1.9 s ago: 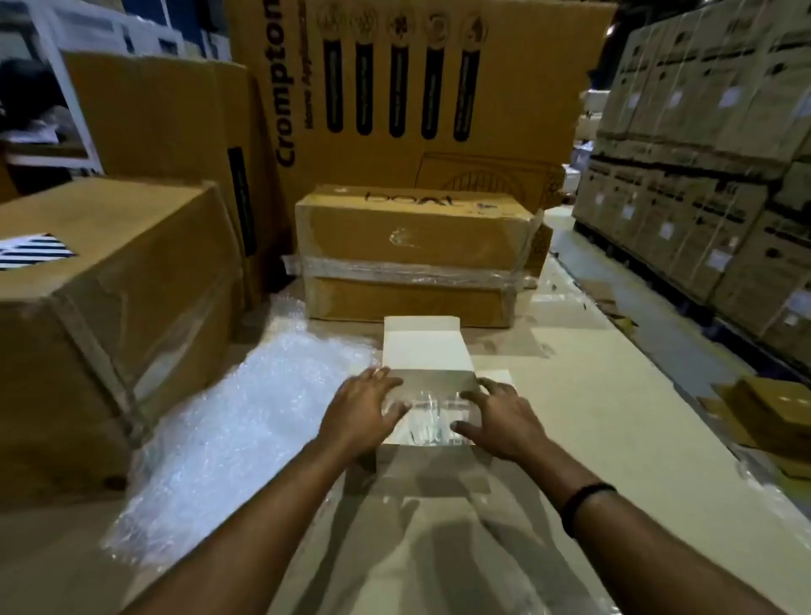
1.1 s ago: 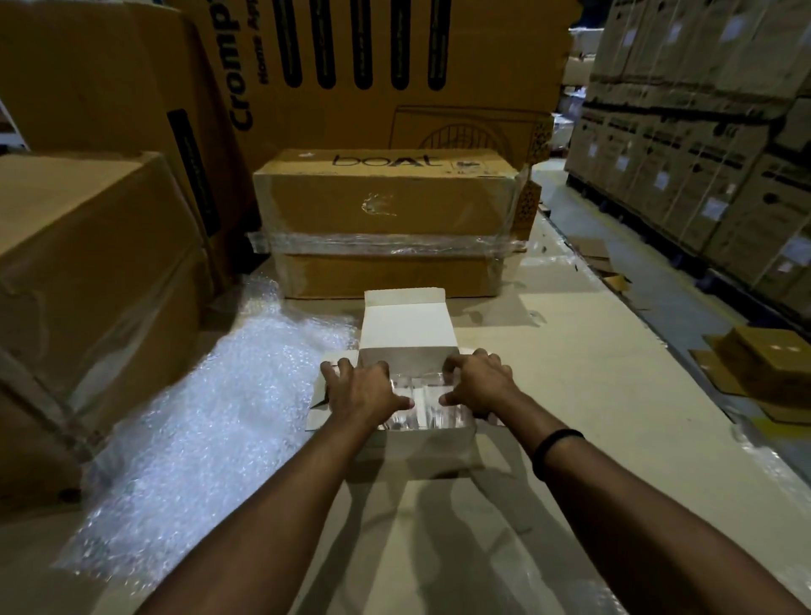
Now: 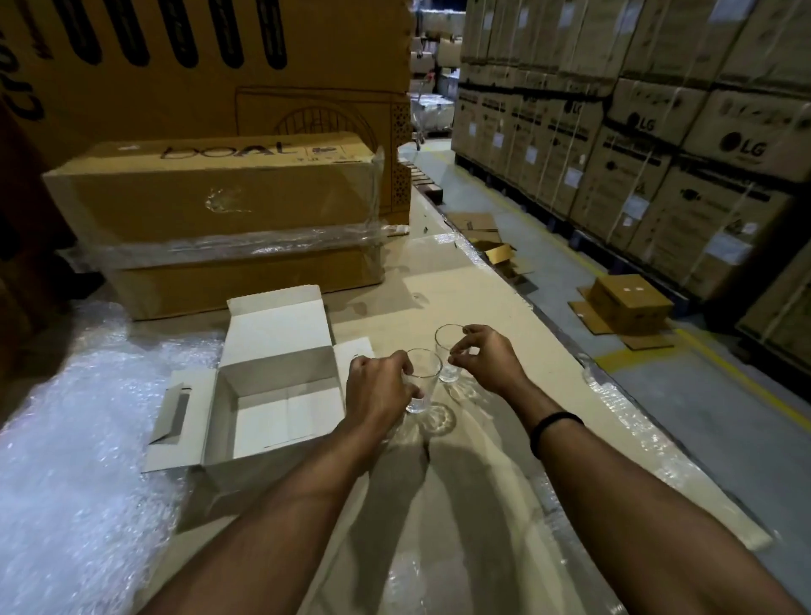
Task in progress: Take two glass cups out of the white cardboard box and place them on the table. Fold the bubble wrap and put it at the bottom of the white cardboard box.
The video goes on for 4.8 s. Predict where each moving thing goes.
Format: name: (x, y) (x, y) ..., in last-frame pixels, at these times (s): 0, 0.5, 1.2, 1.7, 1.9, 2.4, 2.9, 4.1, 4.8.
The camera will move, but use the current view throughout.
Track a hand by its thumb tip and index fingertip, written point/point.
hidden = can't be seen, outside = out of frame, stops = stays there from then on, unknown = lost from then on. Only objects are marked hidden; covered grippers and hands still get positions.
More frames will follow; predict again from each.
bubble wrap sheet: (76, 463) (76, 463) (76, 463) (53, 493) (45, 498) (44, 514) (46, 522) (310, 451) (352, 531)
left hand: (426, 383)/(410, 366) (403, 391)/(386, 342) (203, 464)/(199, 430) (28, 524)/(41, 533) outside/(6, 530) outside (4, 603)/outside (111, 599)/(187, 530) (248, 580)/(261, 531)
right hand: (453, 363)/(455, 355) (448, 335)/(450, 315) (298, 430)/(315, 392) (210, 536)/(221, 485) (207, 533)/(211, 511) (60, 496)/(97, 497) (48, 478)/(80, 469) (378, 448)/(381, 420) (399, 547)/(404, 480)

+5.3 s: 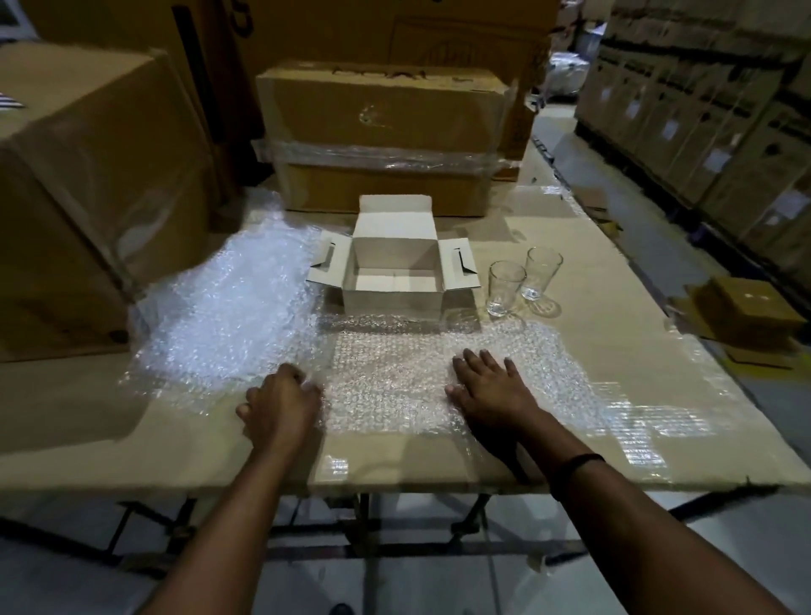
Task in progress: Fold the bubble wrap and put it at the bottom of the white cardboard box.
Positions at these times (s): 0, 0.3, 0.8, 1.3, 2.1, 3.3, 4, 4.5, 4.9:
bubble wrap sheet: (437, 378) (451, 381) (488, 366) (501, 380) (458, 363) (388, 264) (394, 281) (393, 294) (397, 299)
left hand: (315, 383)/(301, 381) (360, 372)/(373, 350) (420, 358)/(426, 343) (473, 371)/(447, 343) (404, 336)/(404, 318) (336, 254)/(348, 213) (362, 274)/(364, 250) (365, 272)/(370, 260) (377, 280)/(374, 276)
right hand: (450, 384)/(457, 352) (404, 289)/(412, 319) (510, 321)/(513, 312) (533, 339)/(539, 314) (460, 313)/(458, 288) (436, 260)/(436, 217) (426, 268)/(426, 245) (424, 264)/(414, 251) (417, 270)/(416, 271)

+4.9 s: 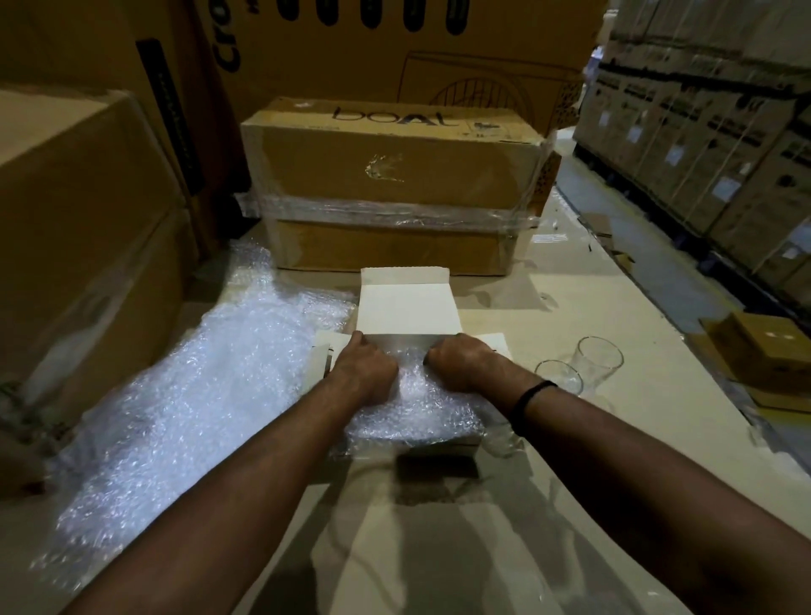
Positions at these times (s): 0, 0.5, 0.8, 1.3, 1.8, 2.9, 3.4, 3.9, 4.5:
bubble wrap sheet: (414, 403) (410, 408) (411, 401) (414, 392) (414, 390) (403, 395) (408, 389) (416, 386) (417, 382)
left hand: (388, 380)/(384, 371) (384, 381)/(382, 376) (377, 359)/(379, 354) (391, 370)/(381, 368) (398, 399)/(383, 391) (387, 388)/(379, 363) (394, 407)/(375, 374) (362, 398)/(362, 382) (251, 412)/(247, 400)
right hand: (439, 366)/(436, 364) (429, 391)/(421, 366) (440, 372)/(441, 350) (444, 393)/(449, 364) (448, 413)/(447, 370) (424, 403)/(416, 392) (429, 418)/(416, 367) (464, 400)/(465, 387) (309, 492)/(310, 445)

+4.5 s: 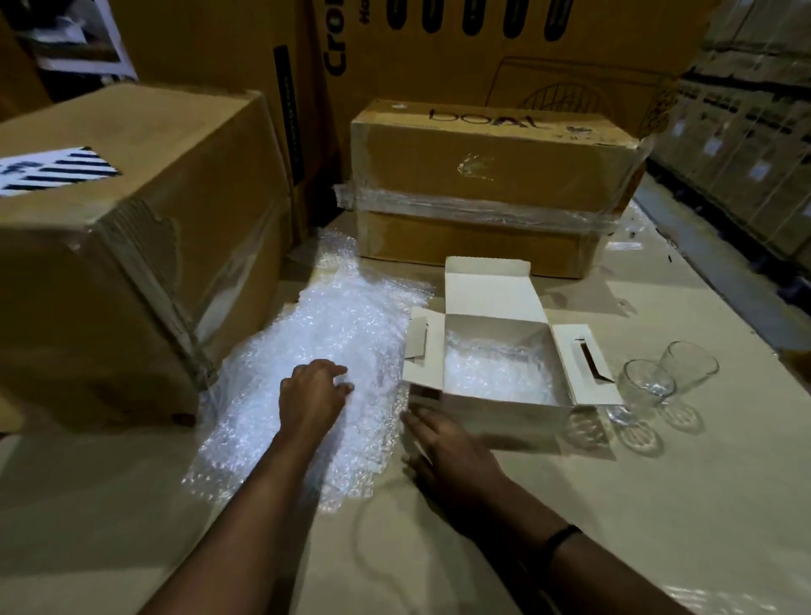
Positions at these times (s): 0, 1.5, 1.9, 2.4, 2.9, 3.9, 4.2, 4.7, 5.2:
bubble wrap sheet: (317, 387) (360, 496) (383, 533) (559, 527) (541, 517) (510, 490) (504, 502) (504, 500) (510, 492)
left hand: (350, 379)/(344, 368) (446, 528)/(468, 520) (440, 577)/(440, 545) (545, 576)/(531, 512) (497, 521)/(483, 465) (430, 468)/(439, 455) (449, 477)/(449, 444) (449, 486)/(438, 453) (447, 484)/(450, 464)
right hand: (407, 453)/(404, 412) (428, 404)/(456, 408) (492, 479)/(485, 481) (681, 509)/(665, 502) (597, 526)/(632, 479) (461, 524)/(460, 500) (487, 500)/(488, 465) (571, 492)/(610, 489) (577, 464)/(608, 470)

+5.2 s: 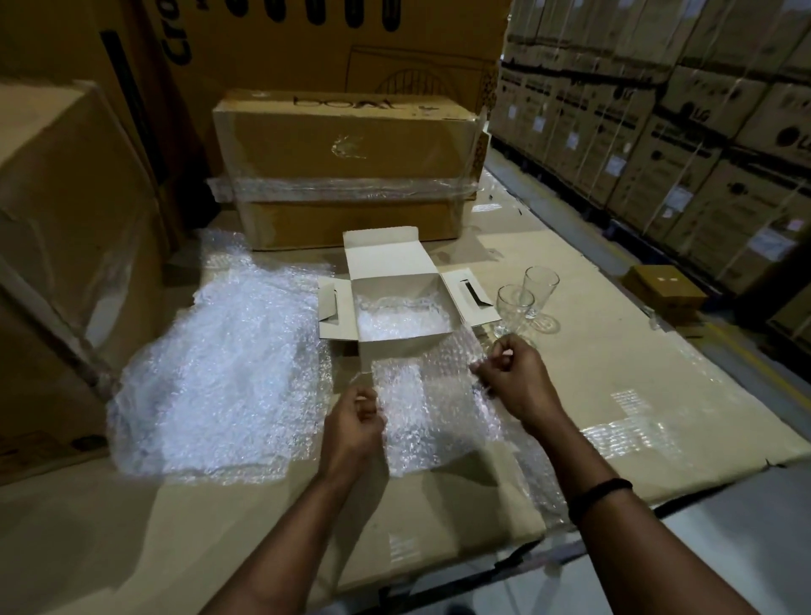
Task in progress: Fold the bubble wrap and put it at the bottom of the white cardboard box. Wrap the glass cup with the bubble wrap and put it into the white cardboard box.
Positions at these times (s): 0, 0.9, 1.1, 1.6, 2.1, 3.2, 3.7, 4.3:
bubble wrap sheet: (431, 403) (401, 311) (404, 315) (403, 321) (403, 322) (402, 320) (403, 311) (403, 311)
left hand: (381, 419)/(379, 400) (355, 298)/(366, 287) (379, 295)/(378, 280) (388, 335)/(374, 310) (388, 333)/(376, 312) (368, 331)/(364, 327) (382, 307)/(370, 312) (377, 335)/(371, 337)
right hand: (475, 367)/(496, 362) (439, 294)/(431, 289) (431, 304)/(425, 279) (435, 335)/(434, 311) (425, 332)/(410, 296) (442, 321)/(442, 324) (428, 313)/(430, 304) (444, 323)/(443, 302)

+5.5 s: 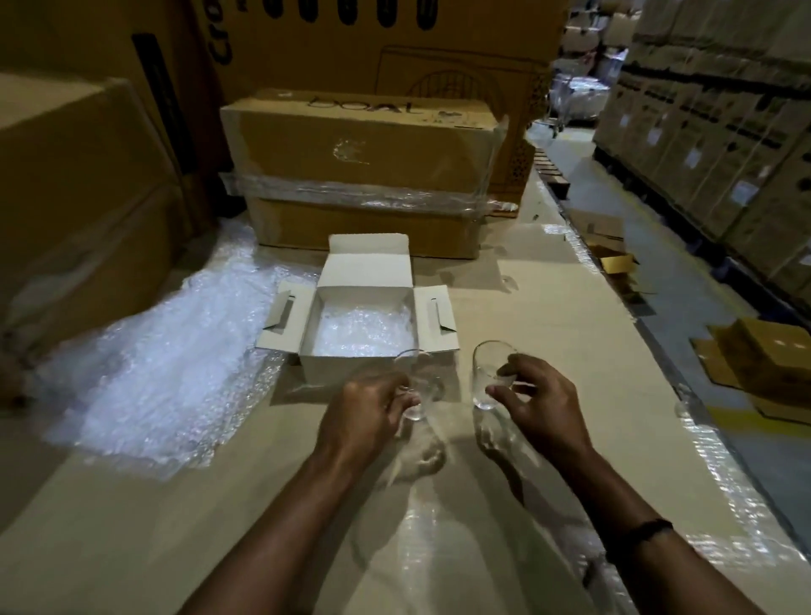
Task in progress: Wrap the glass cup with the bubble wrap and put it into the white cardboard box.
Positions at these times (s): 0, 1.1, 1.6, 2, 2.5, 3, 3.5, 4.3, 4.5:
clear glass cup: (414, 383) (317, 387) stops
clear glass cup: (493, 374) (380, 384) stops
bubble wrap sheet: (171, 361) (177, 355) (164, 364) (161, 364) (167, 355) (165, 363) (132, 351) (295, 466) (375, 473)
left hand: (415, 396)/(410, 390) (179, 406)/(187, 402) (149, 402)/(161, 375) (196, 370)/(196, 342) (160, 323)/(164, 323) (187, 382)/(197, 387) (131, 354)/(138, 345) (263, 524)/(277, 497) (347, 535)/(357, 481)
right hand: (491, 390)/(498, 375) (241, 463)/(244, 423) (224, 457)/(250, 416) (219, 461)/(251, 425) (222, 460)/(253, 427) (222, 457)/(248, 417) (223, 449)/(245, 427) (362, 449)/(349, 432) (471, 452)/(456, 435)

